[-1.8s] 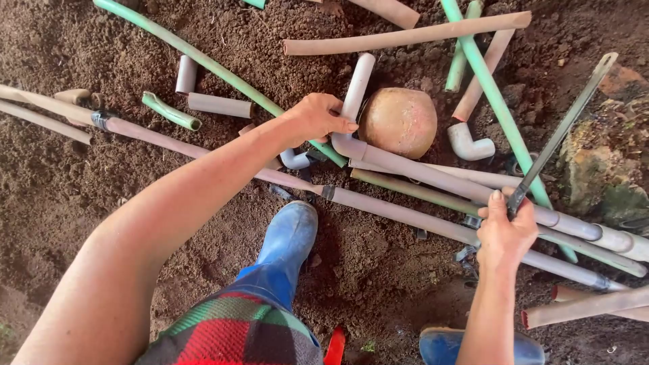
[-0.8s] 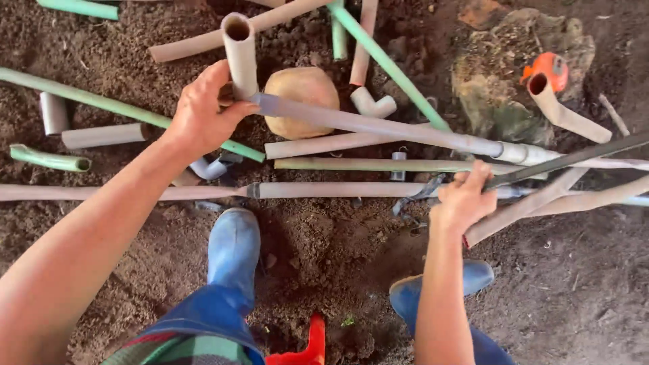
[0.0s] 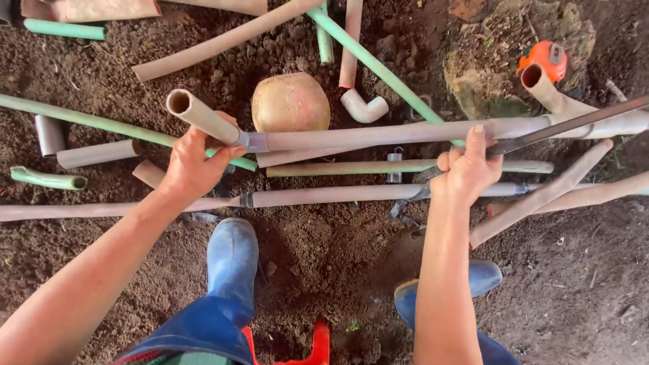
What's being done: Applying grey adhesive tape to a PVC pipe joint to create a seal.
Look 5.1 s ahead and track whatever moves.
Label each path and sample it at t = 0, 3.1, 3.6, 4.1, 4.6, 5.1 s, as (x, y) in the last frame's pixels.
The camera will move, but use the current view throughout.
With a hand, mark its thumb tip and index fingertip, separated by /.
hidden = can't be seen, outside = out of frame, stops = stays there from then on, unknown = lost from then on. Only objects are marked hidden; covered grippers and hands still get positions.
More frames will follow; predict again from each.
long grey PVC pipe assembly with elbow: (431, 133) (419, 152) stops
hacksaw blade with wrapped handle: (553, 131) (383, 135) (385, 134) (387, 133) (380, 135) (381, 132)
white PVC pipe piece: hidden hidden hidden outside (72, 141) (72, 141)
dented tan hose piece: hidden hidden hidden (78, 40) (80, 191) (69, 192)
short grey PVC pipe offcut: (97, 154) (97, 154) (97, 154) (97, 154) (97, 154) (125, 167)
right hand: (481, 123)/(483, 141) (375, 191)/(381, 189) (376, 188)/(383, 187) (381, 188)/(390, 188) stops

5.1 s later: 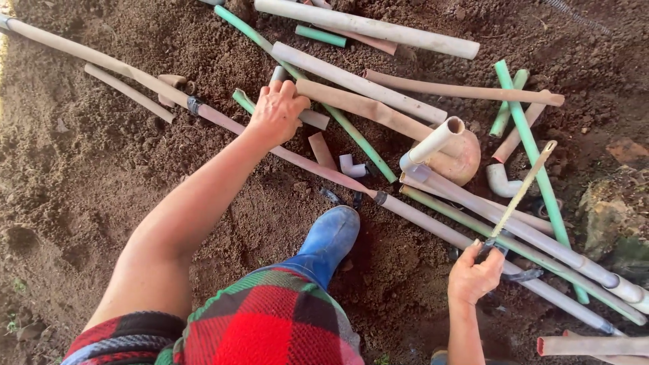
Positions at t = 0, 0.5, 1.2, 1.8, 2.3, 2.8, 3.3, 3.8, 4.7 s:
hacksaw blade with wrapped handle: (519, 197) (519, 196) (523, 195) (523, 193) (521, 194) (399, 246) (419, 252) stops
short grey PVC pipe offcut: (310, 118) (351, 55) (316, 42) stops
small blue-grey PVC elbow: (350, 167) (350, 167) (353, 169) (350, 68) (349, 56) (348, 43) stops
short brown pipe offcut: (322, 152) (322, 152) (322, 152) (322, 152) (345, 149) (343, 122) hidden hidden (303, 53)
dark grey tape strip: (373, 169) (373, 169) (373, 169) (373, 169) (373, 169) (373, 169) (373, 169) (374, 160) outside
left hand: (292, 112)/(304, 106) (337, 79)/(339, 58) (356, 174)/(348, 156) (339, 76)/(334, 75) (357, 163)/(337, 140) (346, 123)/(337, 109) (362, 154)/(353, 150) (378, 163)/(375, 156) outside
right hand: (480, 244)/(487, 250) (481, 243)/(488, 247) (481, 241)/(485, 247) (479, 241)/(487, 247) (478, 242)/(482, 245) (419, 286)/(432, 280) (438, 282)/(455, 269) (432, 309)/(434, 294) outside

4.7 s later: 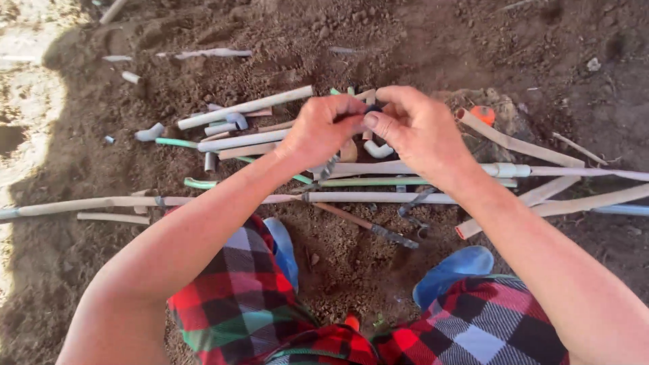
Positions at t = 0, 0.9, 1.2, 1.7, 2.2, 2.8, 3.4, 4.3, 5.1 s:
long grey PVC pipe assembly with elbow: (406, 167) (406, 167) (406, 167) (406, 167) (406, 167) (406, 167) (406, 167) (416, 173) (441, 158)
dark grey tape strip: (369, 111) (459, 116) (454, 123) (438, 132) (462, 133) (422, 187) (463, 200) (432, 205) (432, 205)
left hand: (366, 116)/(369, 112) (380, 155)/(373, 166) (388, 157)/(378, 169) (357, 142)/(352, 154) (371, 156)/(367, 162) (344, 191)/(341, 179) (345, 186)/(342, 171) (321, 144)/(317, 130) (257, 55)/(276, 64)
right hand: (367, 118)/(381, 94) (520, 108)/(518, 109) (535, 110)/(533, 115) (534, 122)/(535, 128) (567, 126)/(561, 123) (485, 198)/(485, 200) (517, 235)/(517, 243) (441, 177)/(433, 171) (467, 167)/(452, 150)

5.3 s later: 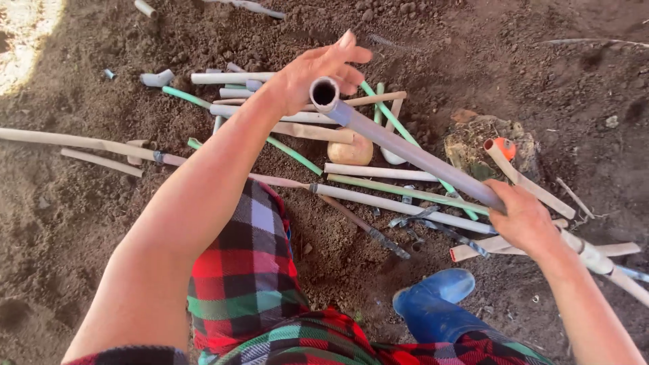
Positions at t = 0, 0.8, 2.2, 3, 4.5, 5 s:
long grey PVC pipe assembly with elbow: (451, 175) (442, 133) (391, 114) (351, 101) (338, 82) (354, 97)
left hand: (346, 38)/(371, 58) (413, 72)/(401, 90) (378, 52)/(366, 72) (430, 105)/(431, 116) (408, 82)/(403, 98) (414, 102)/(416, 110)
right hand: (489, 217)/(483, 186) (468, 185)/(472, 161) (454, 206)/(464, 178) (456, 142)/(460, 106) (492, 170)/(513, 130) (450, 189)/(473, 136)

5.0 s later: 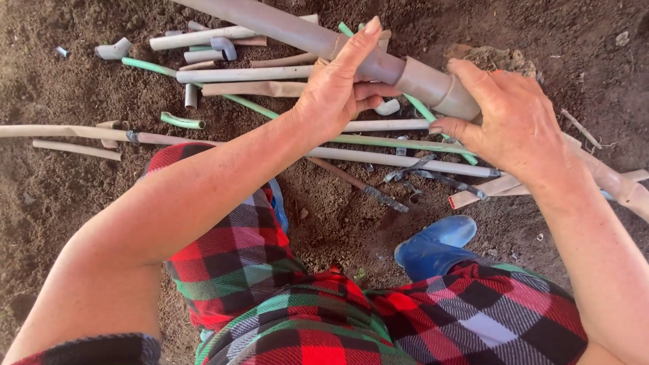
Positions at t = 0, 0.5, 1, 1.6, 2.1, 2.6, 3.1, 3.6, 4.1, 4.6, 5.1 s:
long grey PVC pipe assembly with elbow: (319, 41) (382, 85) (444, 105) (503, 103) (524, 104) (506, 104) (493, 95) (398, 95) (329, 114) (367, 114) (418, 80)
dark grey tape strip: (446, 180) (446, 180) (446, 180) hidden hidden hidden (469, 176) (489, 60) (420, 122) (459, 147) (436, 139)
left hand: (375, 27)/(385, 41) (386, 69)/(387, 75) (402, 134)/(401, 86) (441, 172)/(434, 175) (472, 190)/(471, 196) (473, 192)/(469, 193) (465, 184)/(455, 180) (448, 59)/(462, 56) (440, 88)/(410, 120) (454, 124)/(479, 118) (452, 141)/(455, 144)
right hand: (433, 132)/(453, 65) (429, 128)/(419, 72) (441, 120)/(451, 95) (548, 178)/(564, 122) (554, 174)/(580, 128) (545, 180)/(564, 129) (551, 176)/(564, 122) (499, 202)/(540, 120) (443, 194)/(460, 108) (460, 197)/(461, 131) (479, 189)/(488, 118)

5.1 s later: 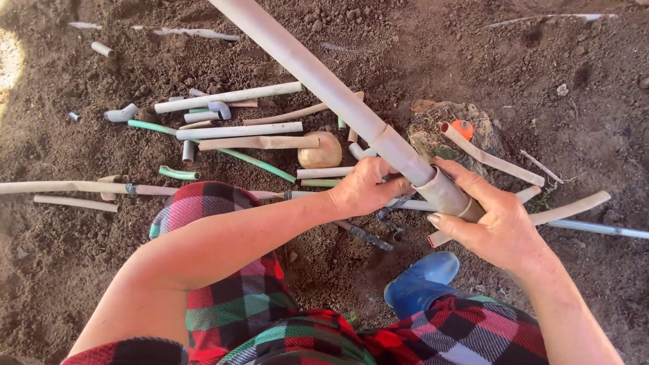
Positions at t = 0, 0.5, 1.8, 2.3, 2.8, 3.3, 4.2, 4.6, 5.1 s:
long grey PVC pipe assembly with elbow: (377, 135) (366, 142) (324, 149) (272, 176) (257, 179) (342, 178) (397, 125) (407, 117) (389, 121)
dark grey tape strip: (396, 180) (395, 193) (389, 195) (374, 191) (374, 191) (361, 160) (440, 175) (439, 168) (425, 163)
left hand: (413, 182)/(416, 184) (403, 188)/(414, 189) (398, 161)/(397, 183) (391, 150)/(392, 168) (392, 151)/(392, 165) (353, 67)/(343, 64) (426, 184)/(429, 168) (414, 181)/(395, 181) (417, 172)/(404, 183)
right hand: (437, 221)/(436, 162) (430, 223)/(430, 162) (406, 209)/(399, 172) (400, 201)/(385, 194) (395, 204)/(377, 187) (403, 211)/(392, 178) (446, 216)/(444, 163) (444, 206)/(447, 157) (421, 193)/(436, 153)

